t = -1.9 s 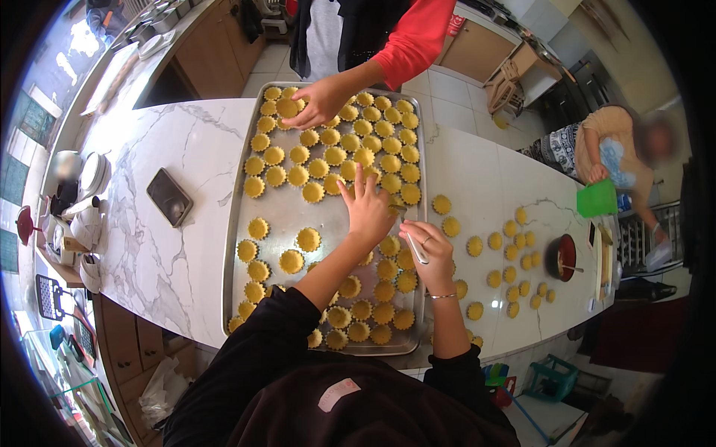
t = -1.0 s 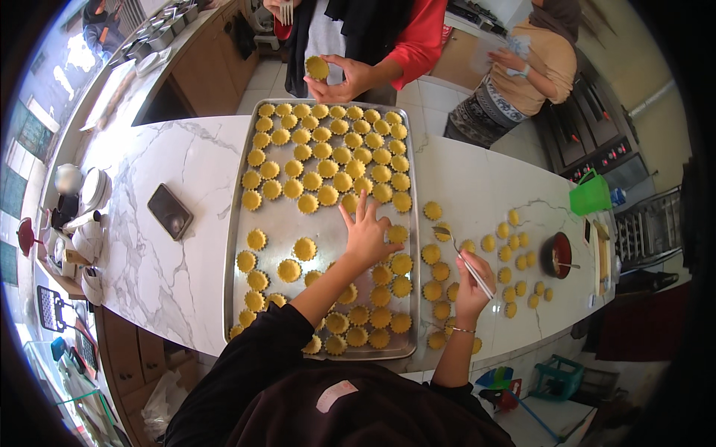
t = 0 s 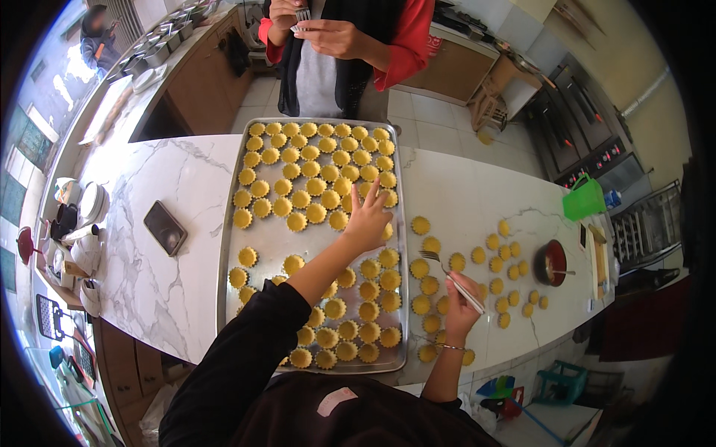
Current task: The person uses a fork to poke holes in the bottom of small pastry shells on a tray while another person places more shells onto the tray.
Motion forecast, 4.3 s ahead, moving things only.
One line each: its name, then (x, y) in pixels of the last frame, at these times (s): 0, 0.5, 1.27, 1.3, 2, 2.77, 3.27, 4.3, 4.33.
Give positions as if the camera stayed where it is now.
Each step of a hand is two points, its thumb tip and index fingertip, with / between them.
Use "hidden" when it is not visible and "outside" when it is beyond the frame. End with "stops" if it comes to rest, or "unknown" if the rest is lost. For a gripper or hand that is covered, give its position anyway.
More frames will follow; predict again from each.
metal fork with white handle: (453, 279) (397, 263) (366, 268) (366, 268) (368, 271) (366, 276) (421, 269) (418, 285) (417, 285)
pastry shell in fluted tin: (385, 231) (352, 245) (353, 245) (353, 245) (354, 245) (354, 245) (358, 253) (352, 250) (352, 250)
left hand: (381, 243)/(386, 221) (349, 262)/(348, 232) (354, 259)/(348, 235) (354, 259)/(348, 236) (358, 255)/(348, 238) (354, 258)/(348, 237) (358, 264)/(350, 245) (311, 241)/(299, 222) (312, 243)/(299, 225)
right hand: (446, 281)/(453, 273) (393, 266)/(398, 258) (362, 272)/(359, 262) (362, 272)/(360, 262) (361, 274)/(360, 265) (362, 279)/(359, 271) (413, 271)/(417, 265) (411, 286)/(416, 281) (410, 287)/(415, 281)

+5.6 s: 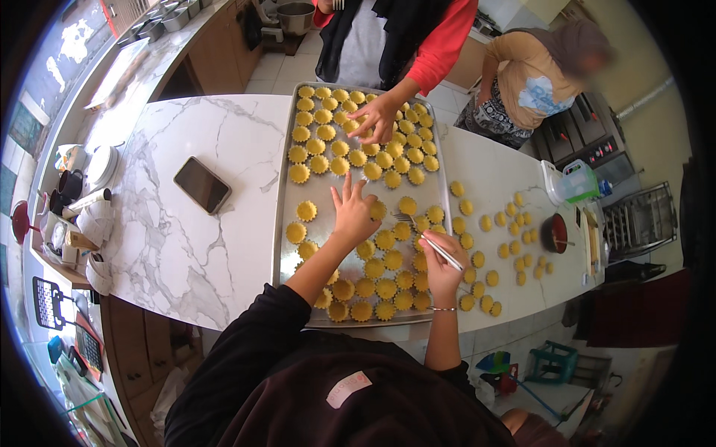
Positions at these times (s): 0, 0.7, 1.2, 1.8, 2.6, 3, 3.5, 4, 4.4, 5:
metal fork with white handle: (427, 239) (396, 228) (396, 231) (398, 233) (451, 224) (426, 211) (413, 201) (408, 200) stops
pastry shell in fluted tin: (377, 210) (376, 213) (377, 213) (377, 212) (377, 213) (374, 225) stops
left hand: (376, 224)/(370, 203) (377, 226)/(370, 206) (378, 225)/(371, 207) (378, 226)/(372, 206) (377, 226)/(369, 208) (378, 213)/(373, 193) (392, 194)/(389, 172) (392, 196)/(389, 176) stops
right hand: (423, 242)/(429, 234) (388, 231)/(387, 221) (389, 232)/(388, 223) (392, 236)/(392, 226) (444, 224)/(448, 217) (421, 210)/(424, 203) (408, 201)/(407, 190) (406, 200)/(402, 190) stops

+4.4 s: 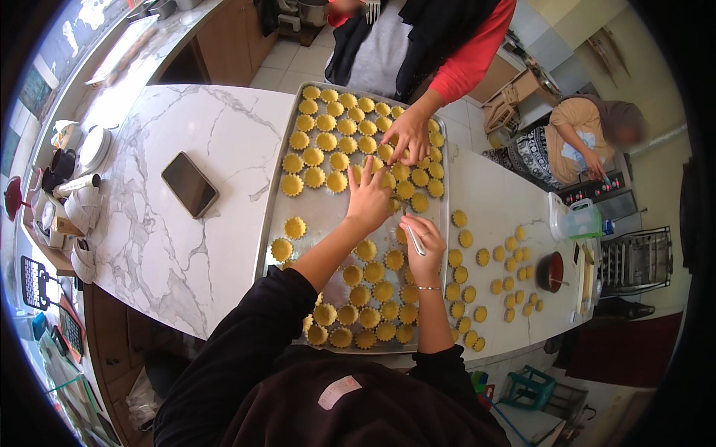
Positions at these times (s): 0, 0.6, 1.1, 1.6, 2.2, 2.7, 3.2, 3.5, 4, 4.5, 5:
metal fork with white handle: (408, 229) (405, 231) (414, 229) (404, 231) (454, 244) (448, 260) (447, 262) (429, 259) (375, 235) (361, 236) (368, 238)
pastry shell in fluted tin: (394, 205) (395, 204) (393, 204) (394, 202) (389, 213) (386, 243) stops
pastry shell in fluted tin: (337, 182) (337, 182) (337, 182) (337, 182) (337, 182) (337, 182) (338, 184) (345, 214) (345, 222) stops
left hand: (390, 212)/(385, 195) (390, 213)/(386, 196) (387, 212)/(385, 196) (389, 213)/(385, 198) (383, 223)/(380, 208) (357, 207)/(343, 181) (343, 195)/(328, 183) (348, 227)/(335, 208) (347, 237)/(334, 213) (348, 236)/(339, 218) (348, 235)/(341, 217)
right hand: (404, 226)/(404, 216) (401, 229)/(400, 221) (408, 230)/(409, 219) (401, 232)/(399, 222) (447, 245)/(454, 239) (441, 260)/(448, 253) (441, 261)/(448, 254) (424, 260)/(431, 253) (371, 237)/(371, 227) (356, 239)/(356, 230) (360, 240)/(360, 229)

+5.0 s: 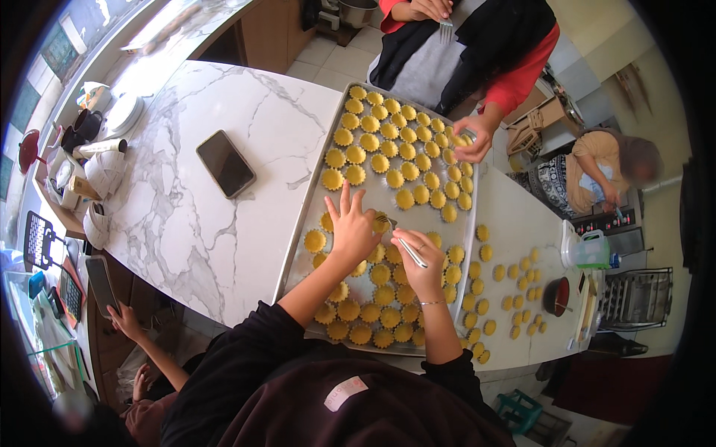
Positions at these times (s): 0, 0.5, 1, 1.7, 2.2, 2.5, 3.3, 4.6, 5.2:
metal fork with white handle: (401, 240) (391, 246) (398, 250) (416, 246) (470, 268) (469, 268) (458, 249) (386, 241) (388, 244)
pastry shell in fluted tin: (380, 223) (379, 222) (378, 221) (380, 223) (396, 232) stops
pastry shell in fluted tin: (332, 179) (332, 179) (332, 179) (332, 179) (332, 179) (332, 179) (352, 207) (369, 227) (369, 227)
left hand: (376, 236)/(371, 217) (375, 236)/(370, 219) (375, 235)/(369, 221) (375, 234)/(369, 220) (392, 241)/(385, 216) (333, 198)/(321, 173) (355, 224)/(344, 199) (368, 238)/(359, 223) (369, 237)/(359, 222)
right hand: (393, 241)/(394, 230) (385, 248)/(385, 238) (393, 249)/(392, 238) (407, 246)/(412, 236) (461, 266)/(469, 259) (462, 266)/(470, 258) (459, 251)/(463, 243) (382, 248)/(384, 238) (384, 249)/(384, 240)

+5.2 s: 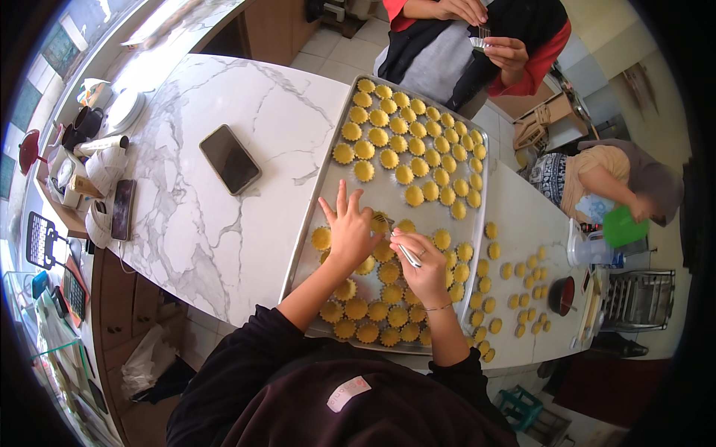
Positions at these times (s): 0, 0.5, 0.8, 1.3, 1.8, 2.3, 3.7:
metal fork with white handle: (398, 242) (394, 247) (387, 249) (401, 250) (398, 253) (465, 264) (456, 255)
pastry shell in fluted tin: (378, 223) (379, 222) (379, 222) (379, 222) (379, 222) (373, 220) (370, 237)
pastry shell in fluted tin: (364, 171) (364, 171) (364, 171) (364, 171) (364, 171) (364, 171) (370, 204)
left hand: (378, 233)/(368, 218) (377, 235)/(367, 217) (374, 234)/(367, 218) (379, 235)/(369, 216) (374, 235)/(369, 215) (367, 235)/(367, 213) (364, 220)/(361, 195)
right hand: (394, 248)/(395, 238) (389, 252)/(392, 243) (382, 255)/(383, 244) (396, 256)/(399, 245) (394, 258)/(394, 246) (461, 268)/(468, 259) (455, 259)/(463, 249)

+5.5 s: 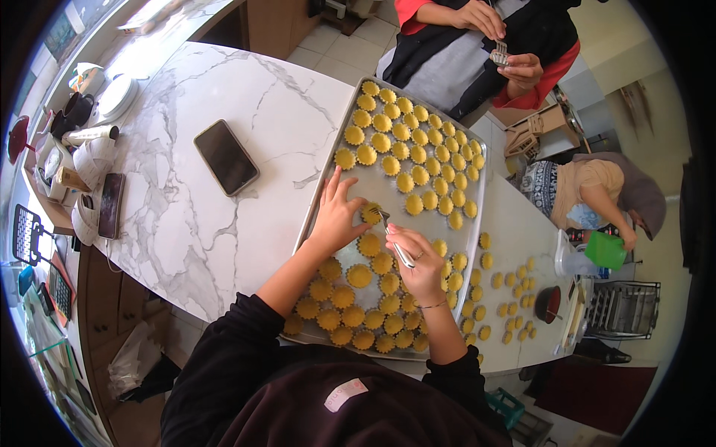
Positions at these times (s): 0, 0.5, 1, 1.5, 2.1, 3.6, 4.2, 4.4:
metal fork with white handle: (393, 237) (383, 238) (397, 241) (383, 243) (455, 258) (392, 213) (372, 210) (366, 211)
pastry shell in fluted tin: (371, 212) (373, 214) (373, 214) (373, 214) (368, 216) (361, 223) stops
pastry shell in fluted tin: (345, 159) (345, 159) (345, 159) (345, 159) (345, 159) (353, 196) stops
right hand: (391, 244)/(390, 234) (382, 247)/(379, 236) (393, 247)/(393, 237) (382, 250)/(379, 239) (452, 263)/(458, 257) (390, 220)/(396, 210) (369, 214)/(371, 205) (364, 216)/(365, 206)

